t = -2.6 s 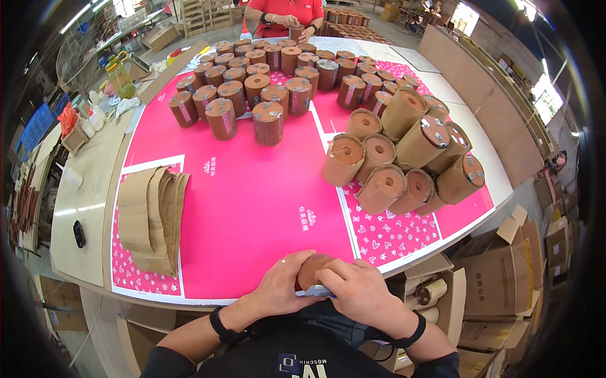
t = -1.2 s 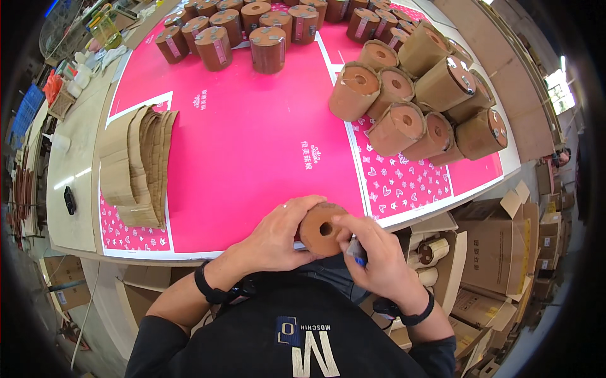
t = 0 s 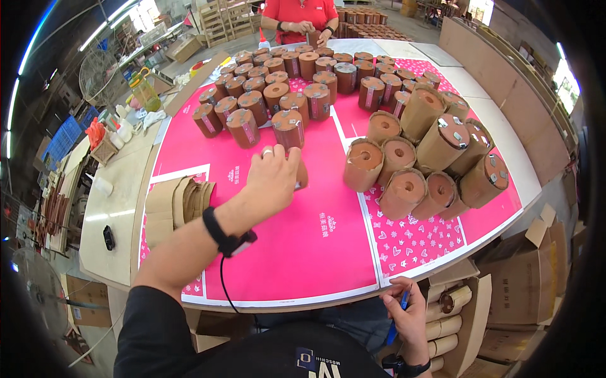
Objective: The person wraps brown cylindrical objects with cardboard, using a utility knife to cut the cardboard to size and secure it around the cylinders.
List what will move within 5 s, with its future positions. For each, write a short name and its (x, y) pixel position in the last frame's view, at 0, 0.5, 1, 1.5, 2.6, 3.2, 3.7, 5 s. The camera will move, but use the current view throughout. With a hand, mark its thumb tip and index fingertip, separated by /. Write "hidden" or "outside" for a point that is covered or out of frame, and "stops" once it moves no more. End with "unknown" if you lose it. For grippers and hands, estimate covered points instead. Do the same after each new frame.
blue utility knife: (398, 317) (400, 320) (399, 318) (404, 315) (384, 324) (369, 331) (415, 308) (354, 298)
brown cylinder: (296, 174) (264, 163) (271, 156) (264, 162) (275, 116) stops
brown cylinder: (364, 163) (364, 163) (364, 163) (364, 163) (356, 159) (300, 251) (306, 249) (291, 268)
cardboard wrapper: (361, 174) (361, 174) (361, 174) (361, 174) (355, 172) (308, 258) (309, 261) (292, 273)
left hand: (290, 191)/(289, 152) (271, 181)/(256, 141) (280, 157)/(260, 127) (279, 170)/(249, 150) (357, 173)/(350, 134) (294, 262)/(287, 230) (308, 272)/(297, 233) (297, 261)/(288, 240)
right hand: (385, 299)/(392, 282) (391, 298)/(397, 286) (389, 298)/(394, 285) (392, 294)/(398, 282) (377, 315)/(385, 298) (360, 325)/(360, 309) (412, 304)/(414, 296) (345, 308)/(353, 290)

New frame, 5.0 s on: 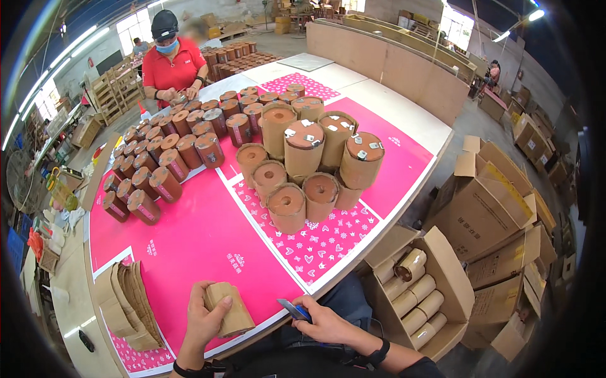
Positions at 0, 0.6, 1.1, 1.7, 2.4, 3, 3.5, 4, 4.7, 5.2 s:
blue utility knife: (296, 311) (300, 306) (299, 301) (314, 293) (287, 314) (272, 303) (275, 303) (280, 349) (304, 308) (333, 293)
brown cylinder: (227, 308) (250, 310) (257, 303) (250, 282) (252, 315) (252, 316) (255, 317) (253, 314) (288, 304) (304, 282)
cardboard wrapper: (231, 312) (252, 311) (259, 304) (251, 283) (252, 318) (252, 319) (254, 320) (263, 312) (255, 335) (97, 284)
left hand: (228, 301)/(214, 286) (235, 298)/(231, 289) (244, 303)/(216, 277) (240, 289)/(225, 272) (247, 290)/(245, 294) (243, 290)/(245, 289) (249, 291)/(248, 294) (234, 284)/(236, 286) (244, 339)/(233, 302) (120, 319)/(106, 295)
right hand: (292, 322)/(293, 305) (292, 317)/(291, 301) (285, 315)/(291, 295) (301, 293)/(300, 283) (286, 320)/(283, 311) (273, 304)/(273, 293) (272, 303)/(274, 294) (284, 346)/(283, 334) (290, 327)/(299, 281) (309, 287)/(310, 261)

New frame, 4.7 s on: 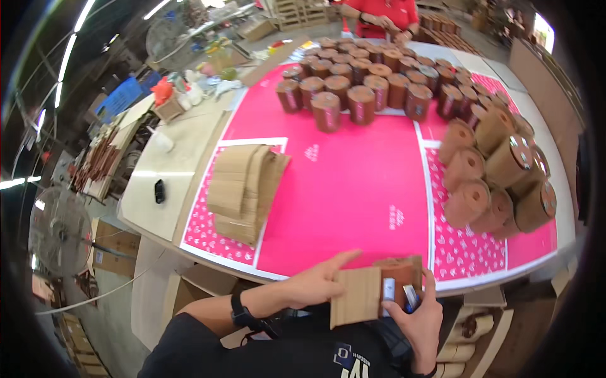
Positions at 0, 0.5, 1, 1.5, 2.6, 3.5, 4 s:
blue utility knife: (411, 298) (438, 301) (412, 298) (434, 318) (443, 330) (416, 259) (422, 269)
brown cylinder: (398, 284) (422, 275) (395, 260) (388, 154) (394, 117) stops
cardboard wrapper: (358, 295) (233, 154) (239, 180) stops
brown cylinder: (505, 161) (505, 161) (505, 161) (505, 161) (493, 152) (366, 242) (386, 275)
cardboard wrapper: (497, 163) (497, 163) (497, 163) (497, 163) (488, 161) (365, 250) (385, 278)
left hand: (346, 292)/(360, 251) (227, 197)/(231, 169) (368, 282)/(400, 251) (400, 168)/(376, 144) (503, 147)/(486, 121) (376, 225)/(366, 211) (379, 290)/(385, 239)
right hand: (387, 306)/(426, 272) (431, 283)/(442, 260) (414, 264)/(404, 257) (448, 290)/(436, 277) (445, 329)/(448, 315) (393, 265)/(414, 241) (407, 272)/(422, 261)

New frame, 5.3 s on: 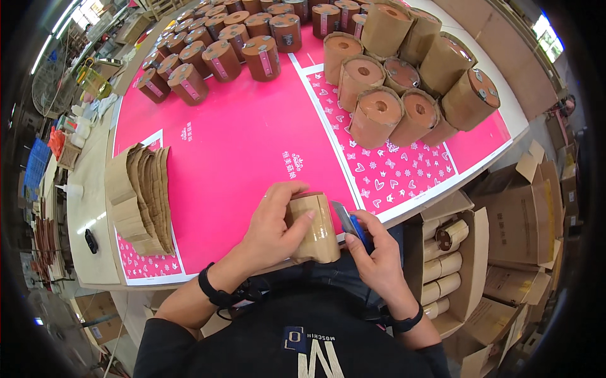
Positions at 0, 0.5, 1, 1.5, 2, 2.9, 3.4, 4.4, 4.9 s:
blue utility knife: (352, 228) (362, 217) (324, 216) (319, 217) (314, 221) (315, 225) (389, 211) (386, 221) (461, 208)
brown cylinder: (312, 228) (320, 260) (292, 204) (285, 210) (287, 212) (301, 208) (352, 196) (331, 200) (230, 81)
cardboard wrapper: (314, 232) (321, 262) (291, 206) (283, 214) (283, 217) (256, 239) (101, 146) (125, 197) (125, 197)
left hand: (307, 215)/(305, 186) (308, 283)/(318, 237) (299, 210)/(281, 162) (291, 177)/(296, 174) (294, 173)/(297, 176) (239, 237)/(231, 186) (107, 217)/(88, 178) (321, 217)/(330, 174) (244, 86)/(215, 82)
right hand: (350, 236)/(354, 215) (363, 229)/(367, 209) (330, 227)/(329, 209) (327, 224)/(324, 209) (321, 228)/(320, 213) (305, 246)/(329, 200) (363, 212)/(377, 187) (362, 210)/(370, 194) (450, 187)/(459, 177)

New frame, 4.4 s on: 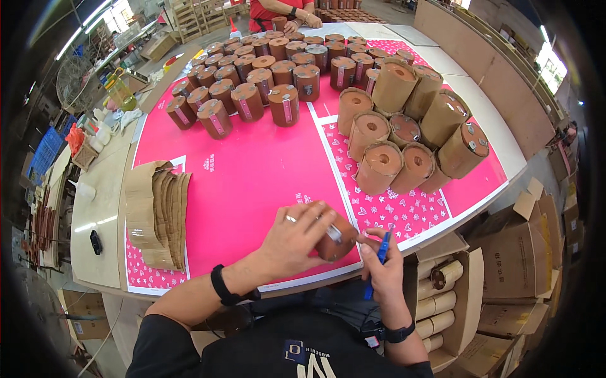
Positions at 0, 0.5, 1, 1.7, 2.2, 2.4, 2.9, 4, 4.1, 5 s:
blue utility knife: (381, 257) (450, 245) (480, 153) (345, 257) (335, 269) (335, 271) (336, 266) (334, 245) (334, 245) (332, 253)
brown cylinder: (333, 236) (251, 121) (254, 116) stops
brown cylinder: (464, 149) (464, 149) (460, 148) (295, 262) (297, 270) (297, 275) (296, 242) (307, 248) stops
cardboard wrapper: (458, 156) (458, 156) (454, 154) (296, 264) (298, 272) (299, 276) (297, 244) (304, 253) stops
left hand: (323, 251)/(334, 214) (262, 127)/(236, 119) (284, 211)/(264, 171) (312, 269)/(290, 218) (290, 265)/(262, 249) (292, 280)/(280, 240) (297, 257)/(278, 225) (304, 223)/(309, 217) (304, 224)/(309, 217) (304, 218)/(308, 219)
right hand: (359, 247)/(368, 233) (440, 227)/(449, 218) (457, 151)/(472, 135) (321, 260)/(334, 231) (318, 283)/(335, 253) (314, 284)/(331, 253) (333, 273)/(336, 257) (336, 249)/(338, 237) (336, 249)/(339, 237) (334, 257)/(333, 246)

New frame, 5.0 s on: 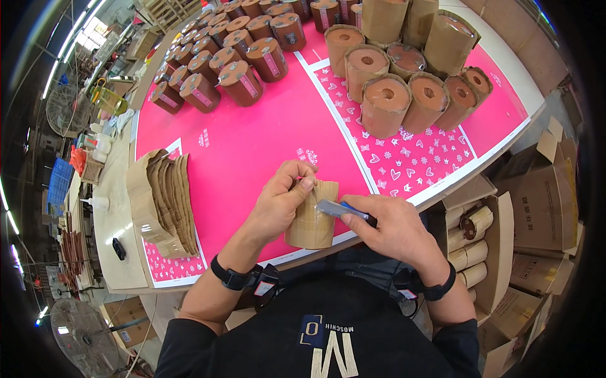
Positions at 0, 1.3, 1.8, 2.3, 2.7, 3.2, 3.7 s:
blue utility knife: (347, 213) (399, 221) (368, 192) (382, 201) (428, 210) (424, 231) (412, 227)
brown cylinder: (312, 215) (350, 196) (311, 198) (253, 120) (262, 76) (264, 64) (264, 64)
cardboard wrapper: (312, 220) (162, 160) (138, 193) (194, 113) (194, 113) (194, 113) (143, 125)
left hand: (309, 177)/(315, 178) (157, 218)/(135, 191) (214, 235)/(182, 200) (288, 141)/(255, 125) (289, 91)/(255, 91) (283, 121)/(267, 92) (137, 127)/(130, 108)
right hand: (348, 218)/(346, 204) (374, 210)/(388, 184) (344, 211)/(364, 169) (357, 211)/(374, 166) (410, 214)/(424, 192) (407, 233)/(421, 212) (393, 234)/(405, 209)

